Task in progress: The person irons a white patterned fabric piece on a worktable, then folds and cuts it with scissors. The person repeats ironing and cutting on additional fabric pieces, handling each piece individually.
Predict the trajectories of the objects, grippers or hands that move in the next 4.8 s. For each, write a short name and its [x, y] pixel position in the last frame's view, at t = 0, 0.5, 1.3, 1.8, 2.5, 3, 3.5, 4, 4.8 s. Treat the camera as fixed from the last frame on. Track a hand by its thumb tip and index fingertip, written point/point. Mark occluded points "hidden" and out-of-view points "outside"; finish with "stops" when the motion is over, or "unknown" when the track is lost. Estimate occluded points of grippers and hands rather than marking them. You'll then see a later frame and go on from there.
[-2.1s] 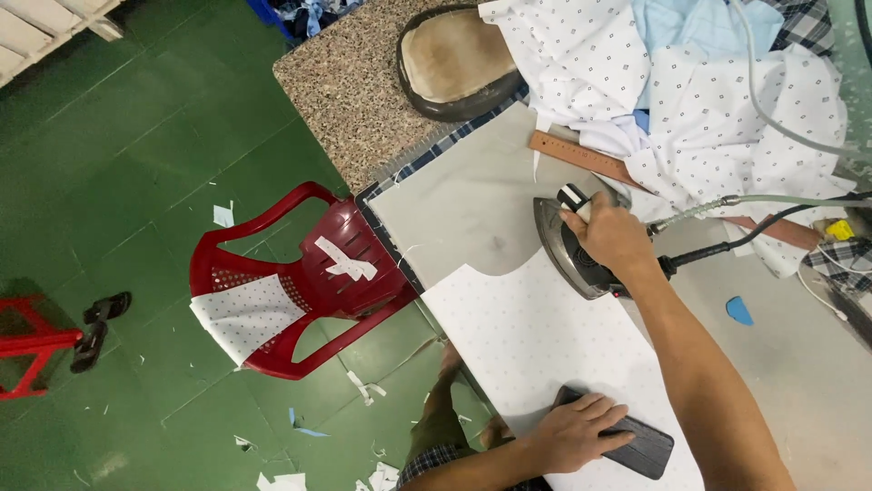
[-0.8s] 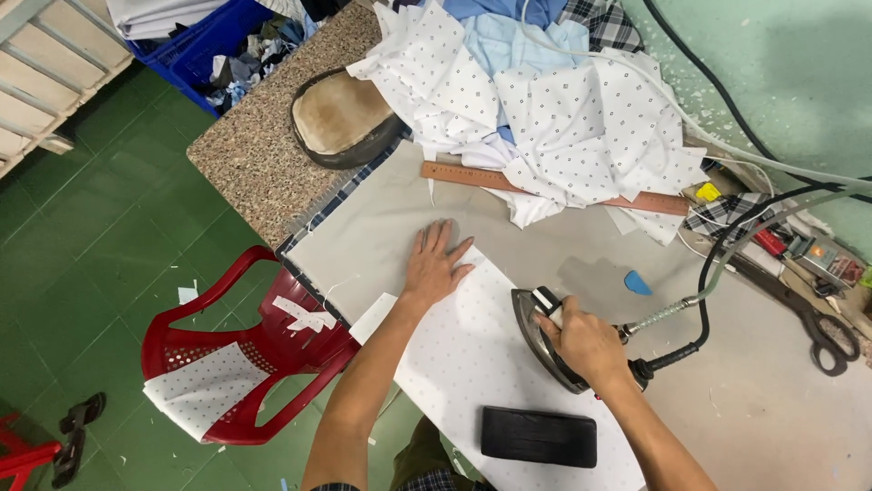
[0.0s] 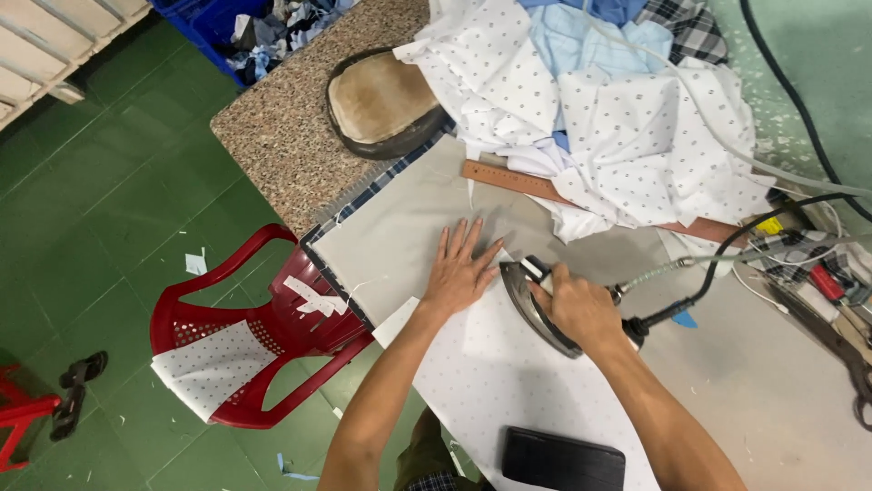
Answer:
steam iron: [548, 308] [522, 277] outside outside [828, 478] stops
black rectangular weight block: [563, 461] [569, 464] [603, 436] [801, 417] [836, 380] stops
large white patterned shirt panel: [511, 389] [511, 389] [511, 389] [511, 389] [511, 389] [536, 406] [546, 426] [530, 401] [663, 348]
left hand: [497, 269]/[504, 243] outside/[580, 469] [591, 454]/[633, 451] [781, 457]/[812, 426] [479, 355]/[474, 316] [411, 329]/[404, 328] [482, 391]/[473, 360] [464, 323]/[447, 307] [553, 329]/[563, 289]
right hand: [531, 287]/[559, 287] [497, 252]/[533, 251] outside outside outside [523, 317]/[557, 290] [568, 345]/[571, 335] [589, 475]/[667, 477] [667, 449]/[714, 439]

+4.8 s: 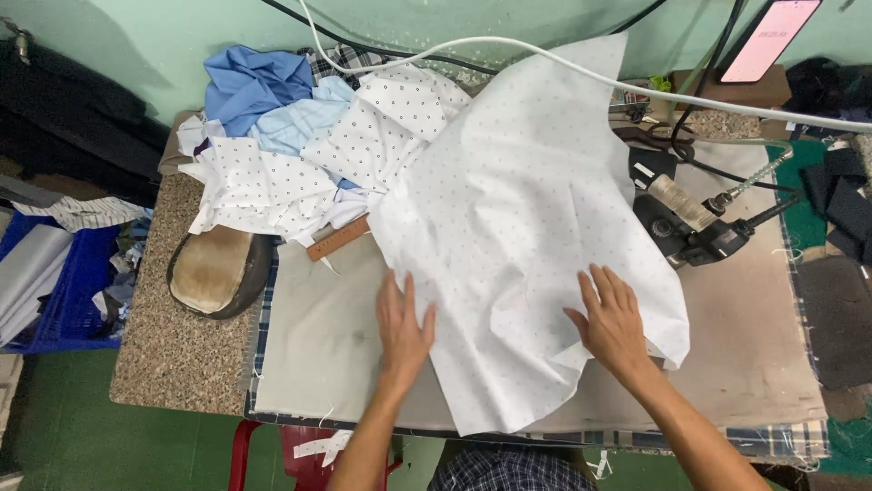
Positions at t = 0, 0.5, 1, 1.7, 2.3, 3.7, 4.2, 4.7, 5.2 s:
steam iron: [681, 221] [681, 221] [681, 221] [681, 221] [680, 253] [408, 395] [503, 350] [554, 340] [672, 323]
large white patterned shirt panel: [525, 245] [517, 286] [511, 294] [520, 319] stops
left hand: [433, 307]/[410, 278] [406, 422]/[397, 385] [438, 380]/[421, 344] [485, 387]/[468, 347] [604, 420]/[595, 374] [376, 397]/[341, 370] [451, 346]/[424, 315] stops
right hand: [571, 305]/[583, 273] [582, 457]/[590, 407] [582, 398]/[595, 357] [674, 273]/[709, 231] [673, 224]/[687, 217] [378, 384]/[406, 372] [474, 337]/[498, 336] [532, 315]/[555, 324] [671, 284]/[696, 299]

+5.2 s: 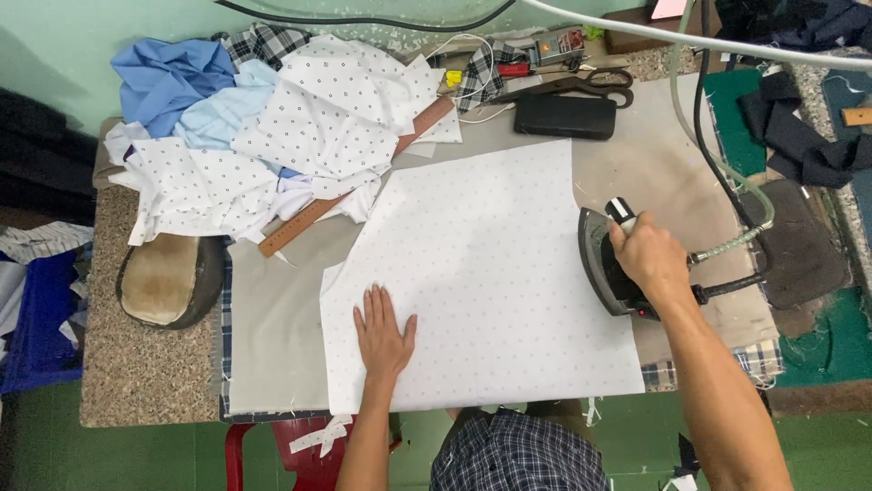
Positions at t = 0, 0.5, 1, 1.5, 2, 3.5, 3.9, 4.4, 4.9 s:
steam iron: [616, 263] [503, 351] [451, 353] [594, 279] [696, 249] stops
large white patterned shirt panel: [480, 280] [480, 280] [480, 280] [480, 280] [480, 280] [457, 270] [456, 245] stops
left hand: [415, 314]/[385, 289] [388, 335]/[364, 311] [369, 343]/[352, 319] [378, 342]/[353, 319] [379, 343]/[353, 316] [284, 203]/[280, 194] [365, 307]/[345, 282] [384, 322]/[364, 294] [399, 348]/[372, 323]
right hand: [610, 225]/[638, 237] [466, 353]/[490, 347] [410, 356]/[435, 348] [582, 243]/[608, 252] [694, 202]/[723, 217] [601, 160]/[617, 145] [550, 291]/[576, 262] [543, 311]/[555, 282] [711, 269]/[741, 244]

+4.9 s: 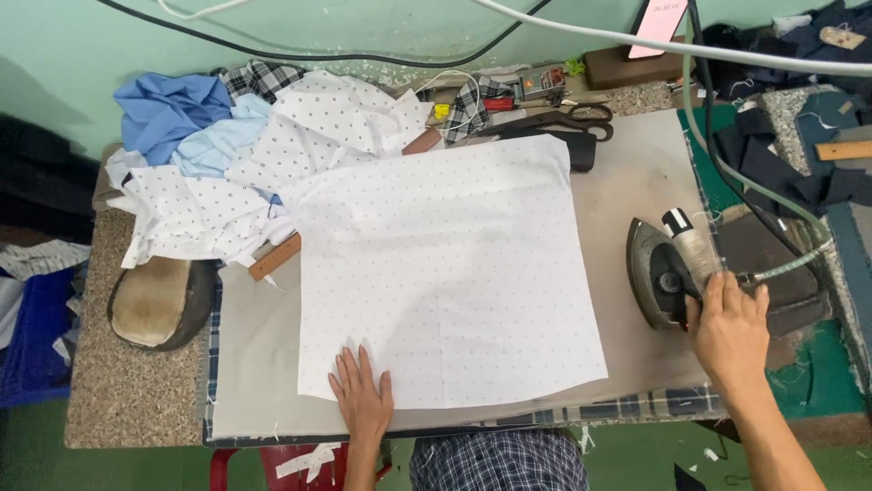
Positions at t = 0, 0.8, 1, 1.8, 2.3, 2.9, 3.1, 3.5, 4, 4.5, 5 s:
steam iron: [673, 273] [483, 372] [391, 403] [257, 405] [393, 387] [572, 334] [584, 326] [476, 349] [302, 321] [384, 293] [523, 297]
left hand: [384, 373]/[359, 347] [376, 369]/[348, 344] [283, 396]/[257, 382] [263, 413]/[222, 408] [348, 359]/[313, 339] [381, 340]/[351, 321] [380, 338]/[348, 317] [335, 341]/[312, 324] [291, 368]/[260, 355] [365, 325]/[339, 301] [381, 324]/[357, 300]
right hand: [688, 300]/[716, 276] [477, 367]/[482, 338] [376, 412]/[392, 385] [237, 403]/[265, 383] [357, 382]/[382, 376] [556, 324]/[582, 320] [569, 314]/[599, 315] [452, 372]/[465, 354] [273, 335]/[297, 317] [362, 271]/[386, 276] [508, 268]/[531, 278]

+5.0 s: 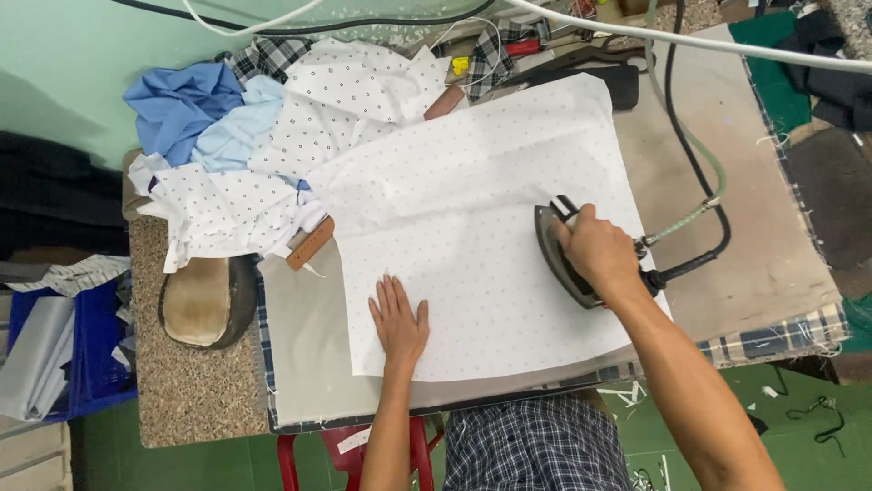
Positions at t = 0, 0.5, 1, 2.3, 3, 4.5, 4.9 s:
steam iron: [578, 255] [528, 323] [462, 365] [738, 216] stops
large white patterned shirt panel: [484, 239] [484, 239] [484, 239] [484, 239] [484, 241] outside outside
left hand: [424, 301]/[396, 279] [357, 360]/[323, 350] [361, 353]/[334, 338] [483, 392]/[471, 382] [484, 395]/[473, 393] outside outside
right hand: [556, 226]/[582, 234] [487, 347]/[507, 332] [433, 400]/[439, 372] [755, 206]/[784, 175] [574, 329]/[580, 282] [364, 447]/[360, 451] outside

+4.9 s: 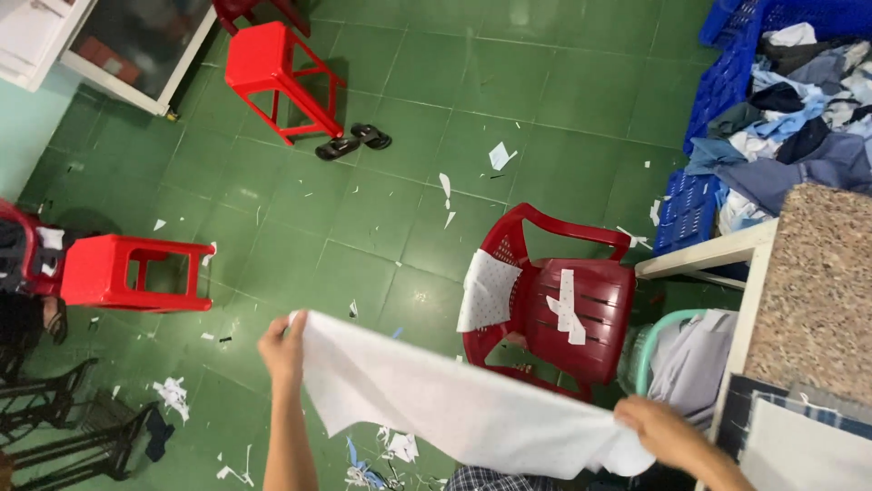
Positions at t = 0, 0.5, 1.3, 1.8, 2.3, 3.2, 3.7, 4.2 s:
large white patterned shirt panel: [456, 402] [504, 294] hidden hidden hidden hidden hidden hidden
left hand: [304, 312]/[302, 321] [461, 274]/[442, 248] outside outside outside outside outside outside
right hand: [623, 421]/[616, 424] [585, 318]/[600, 299] outside outside outside outside outside unknown

